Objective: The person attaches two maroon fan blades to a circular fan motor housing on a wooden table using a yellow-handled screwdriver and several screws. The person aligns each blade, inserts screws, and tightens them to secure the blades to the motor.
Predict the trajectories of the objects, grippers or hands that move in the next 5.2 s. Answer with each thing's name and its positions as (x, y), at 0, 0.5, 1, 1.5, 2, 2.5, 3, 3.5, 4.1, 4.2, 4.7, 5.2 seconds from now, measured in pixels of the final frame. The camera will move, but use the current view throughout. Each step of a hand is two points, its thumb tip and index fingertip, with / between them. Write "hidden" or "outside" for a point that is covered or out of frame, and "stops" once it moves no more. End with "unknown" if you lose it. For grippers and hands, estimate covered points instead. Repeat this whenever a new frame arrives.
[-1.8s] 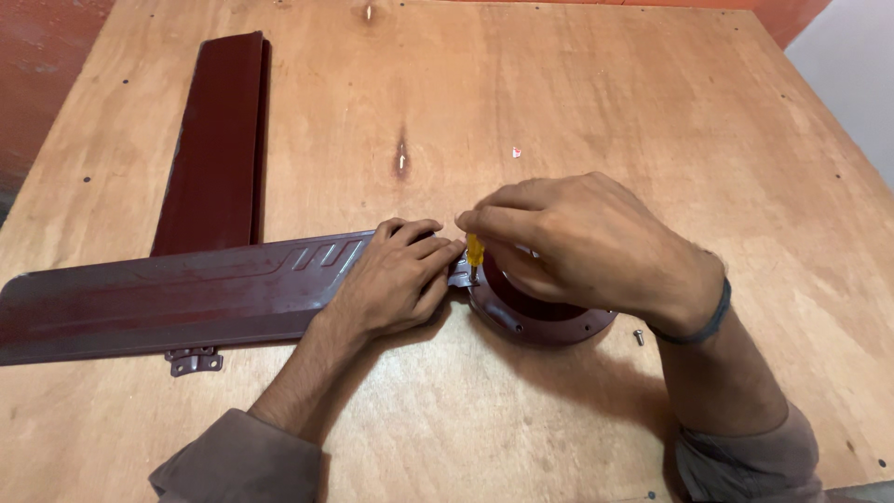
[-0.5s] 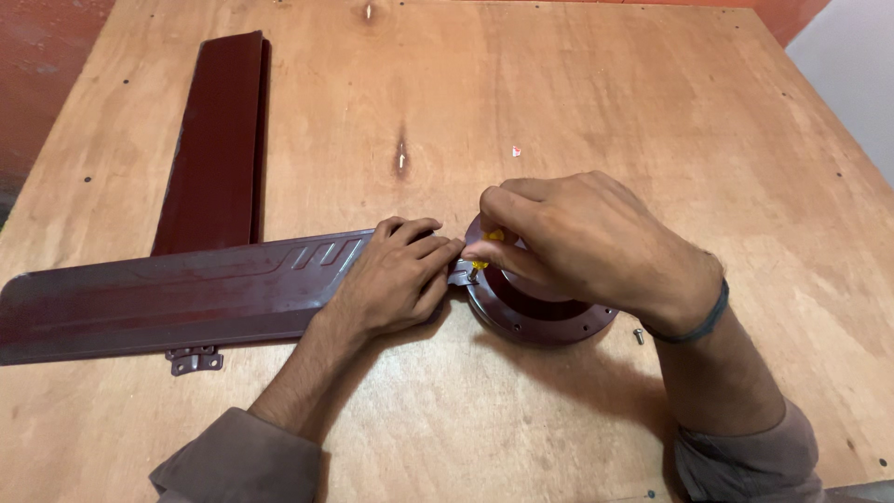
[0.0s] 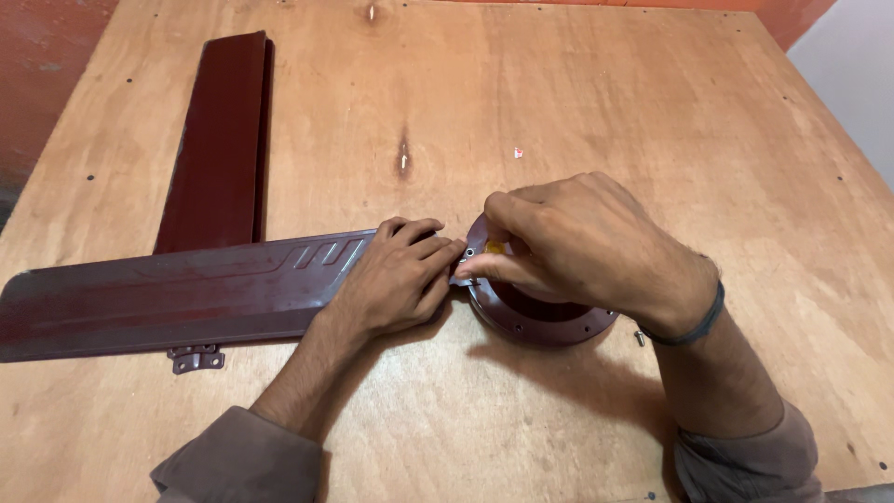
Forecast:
yellow-handled screwdriver: (493, 250) (485, 259) (481, 251) (474, 255) (469, 261) (475, 249) (474, 253) (473, 249) (467, 257) (468, 257) (472, 250) (470, 249)
left hand: (447, 279)/(463, 247) (447, 276)/(461, 247) (445, 277)/(451, 262) (442, 277)/(460, 243) stops
right hand: (467, 277)/(515, 241) (440, 266)/(483, 252) (443, 247)/(484, 233) (456, 249)/(465, 223) (461, 257)/(450, 230) (495, 252)/(466, 227) (486, 252)/(464, 233) (484, 247)/(469, 220) (466, 254)/(462, 225) (465, 250)/(458, 223) (467, 250)/(472, 228) (461, 252)/(474, 227)

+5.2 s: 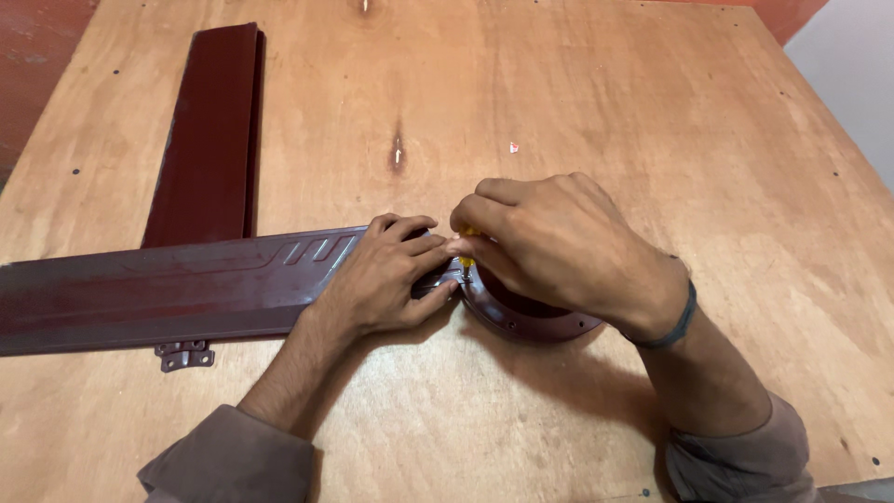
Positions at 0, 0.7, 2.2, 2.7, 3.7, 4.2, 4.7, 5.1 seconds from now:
yellow-handled screwdriver: (468, 247) (462, 256) (463, 235) (619, 400) (700, 351) hidden hidden hidden
small metal screw: (465, 282) (464, 280) (465, 279) (482, 271) stops
right hand: (458, 250)/(471, 225) (453, 257)/(431, 247) (478, 235)/(436, 225) (610, 429)/(607, 400) (626, 386)/(624, 343) (667, 310)/(664, 296) (650, 319)/(645, 305) (659, 321)/(662, 310)

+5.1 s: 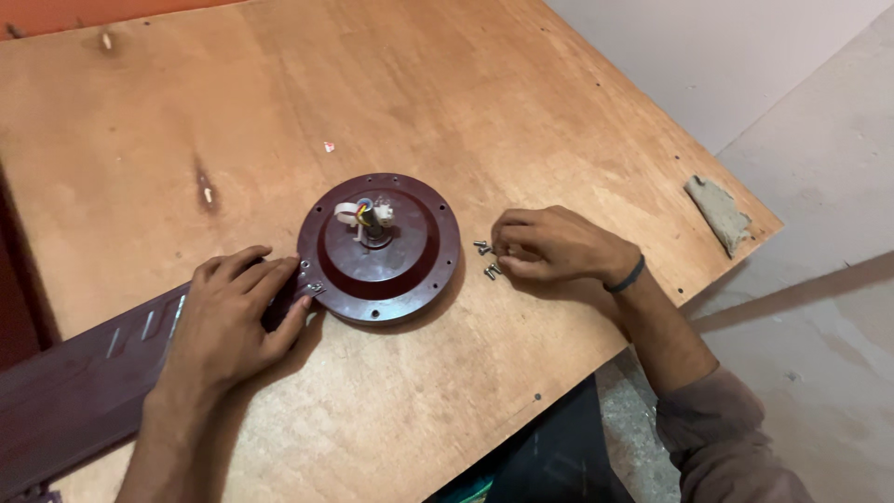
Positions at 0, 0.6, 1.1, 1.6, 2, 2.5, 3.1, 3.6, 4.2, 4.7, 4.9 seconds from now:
yellow-handled screwdriver: hidden hidden hidden (577, 280) (566, 279) (493, 233) (393, 171) stops
small metal screw: (496, 265) (498, 248) (535, 294) (539, 287) (529, 289) (341, 256) (327, 262) (318, 266) hidden hidden hidden
left hand: (303, 302)/(292, 260) (302, 298)/(297, 261) (211, 255)/(239, 233) (218, 250)/(245, 233) (230, 250)/(254, 233) (240, 252)/(264, 237) stops
right hand: (505, 264)/(506, 253) (510, 271)/(504, 267) (532, 309)/(527, 290) (545, 296)/(545, 286) (545, 290)/(536, 283) (380, 276)/(354, 264) (322, 260)/(320, 257) (329, 255)/(320, 259) (330, 263)/(328, 253) (323, 265)/(332, 247) (319, 268)/(332, 248)

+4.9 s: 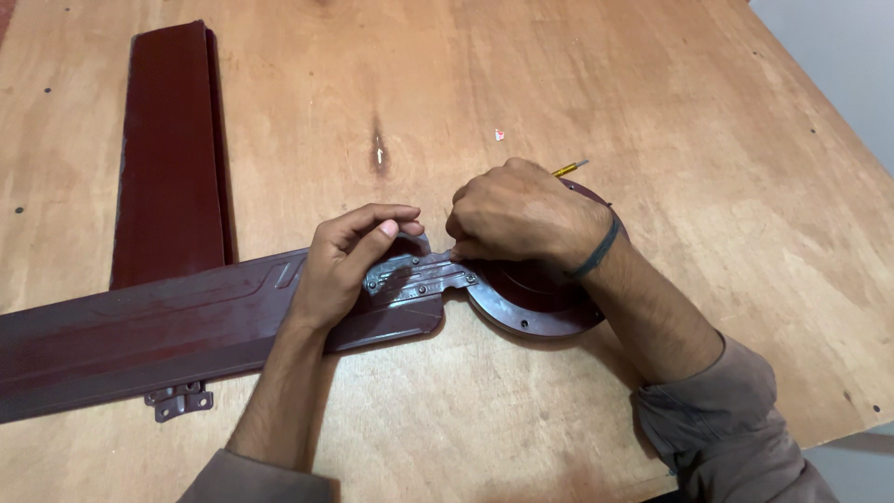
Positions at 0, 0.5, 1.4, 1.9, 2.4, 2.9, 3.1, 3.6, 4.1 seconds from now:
yellow-handled screwdriver: (562, 170) (565, 176) (571, 185) (562, 194) (527, 199) (476, 207) (461, 219) stops
right hand: (457, 255)/(472, 238) (471, 256)/(453, 250) (463, 250)/(466, 244) (456, 251)/(472, 243) (462, 226)/(446, 214) (467, 205)/(457, 175) (463, 217)/(442, 193) (451, 221)/(438, 199) (465, 219)/(440, 200)

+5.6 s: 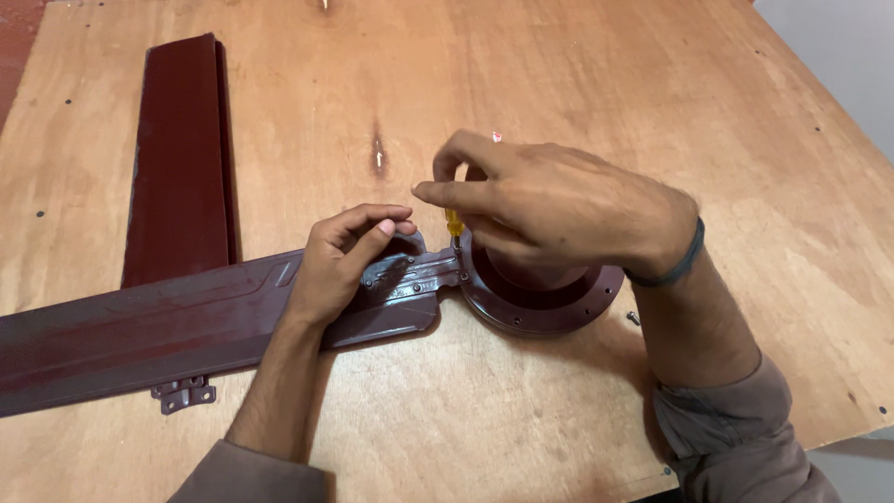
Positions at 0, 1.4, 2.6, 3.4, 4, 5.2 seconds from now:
left hand: (391, 226)/(409, 214) (392, 227)/(409, 215) (411, 237)/(397, 215) (409, 241)/(394, 230) stops
right hand: (464, 218)/(425, 188) (456, 215)/(445, 192) (451, 215)/(428, 183) (453, 221)/(450, 195) (474, 220)/(438, 192) (433, 247)/(469, 205)

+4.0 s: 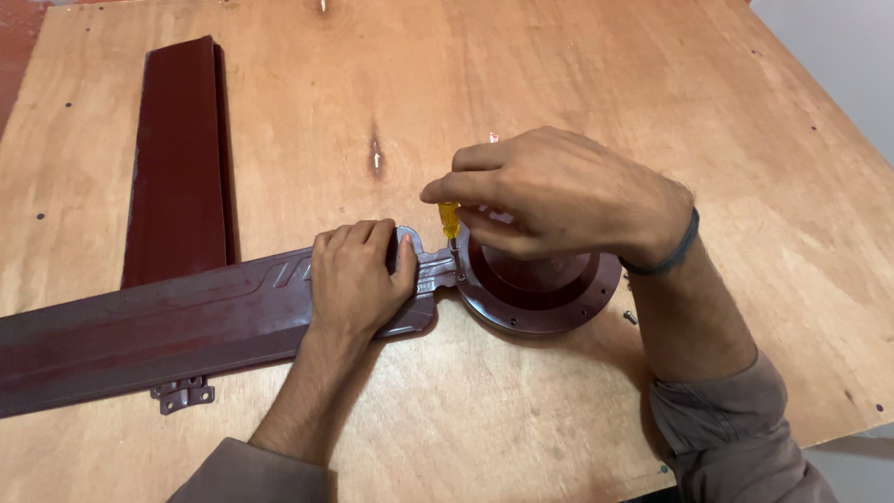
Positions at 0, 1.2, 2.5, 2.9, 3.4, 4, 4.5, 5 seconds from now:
right hand: (469, 221)/(433, 194) (429, 248)/(463, 206) (446, 213)/(416, 184) (456, 209)/(415, 199) (459, 202)/(416, 149) (444, 214)/(407, 176) (436, 234)/(427, 189) (415, 225)/(439, 192)

